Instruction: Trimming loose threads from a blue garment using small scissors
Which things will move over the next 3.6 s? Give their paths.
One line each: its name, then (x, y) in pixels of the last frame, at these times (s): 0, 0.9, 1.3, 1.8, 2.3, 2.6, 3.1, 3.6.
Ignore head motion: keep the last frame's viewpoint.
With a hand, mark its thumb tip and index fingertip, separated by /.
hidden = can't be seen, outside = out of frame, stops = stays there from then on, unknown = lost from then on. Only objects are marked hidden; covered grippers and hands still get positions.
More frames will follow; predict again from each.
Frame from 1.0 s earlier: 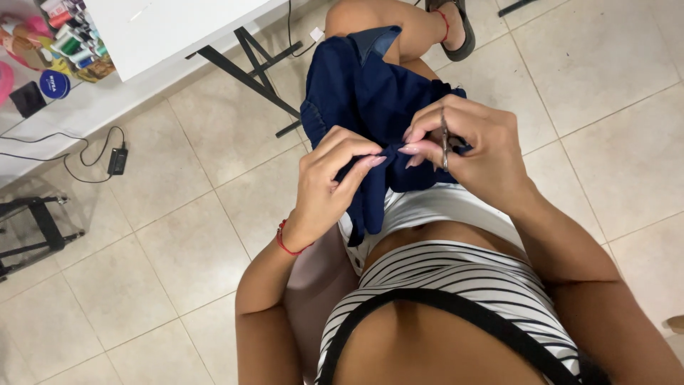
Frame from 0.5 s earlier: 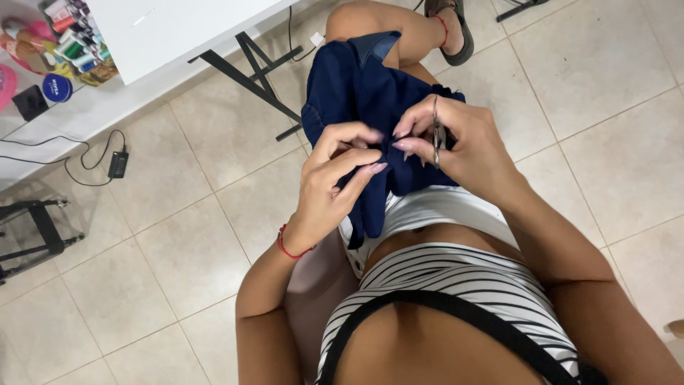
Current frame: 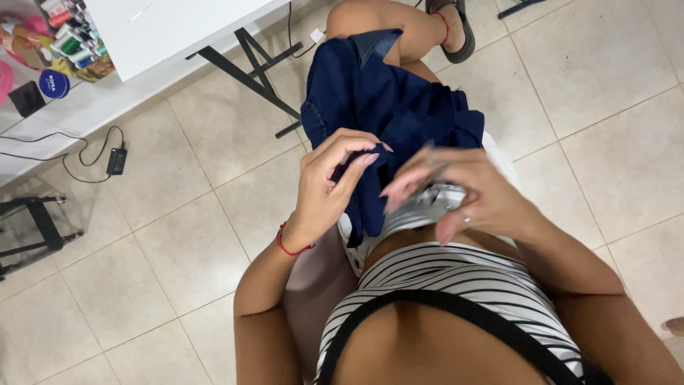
small metal scissors: (433, 171) (407, 187) (412, 187) (412, 186) (412, 189) (412, 186) (414, 191) (419, 193)
left hand: (371, 152)/(377, 151) (373, 155)/(384, 153) (376, 159)/(387, 159) (375, 158)/(386, 157) (375, 160)/(387, 161) stops
right hand: (439, 242)/(392, 196) (395, 231)/(377, 192) (391, 226)/(390, 208) (394, 225)/(375, 188) (395, 231)/(383, 206) (395, 222)/(384, 197) (400, 231)/(381, 197) (398, 225)/(396, 190)

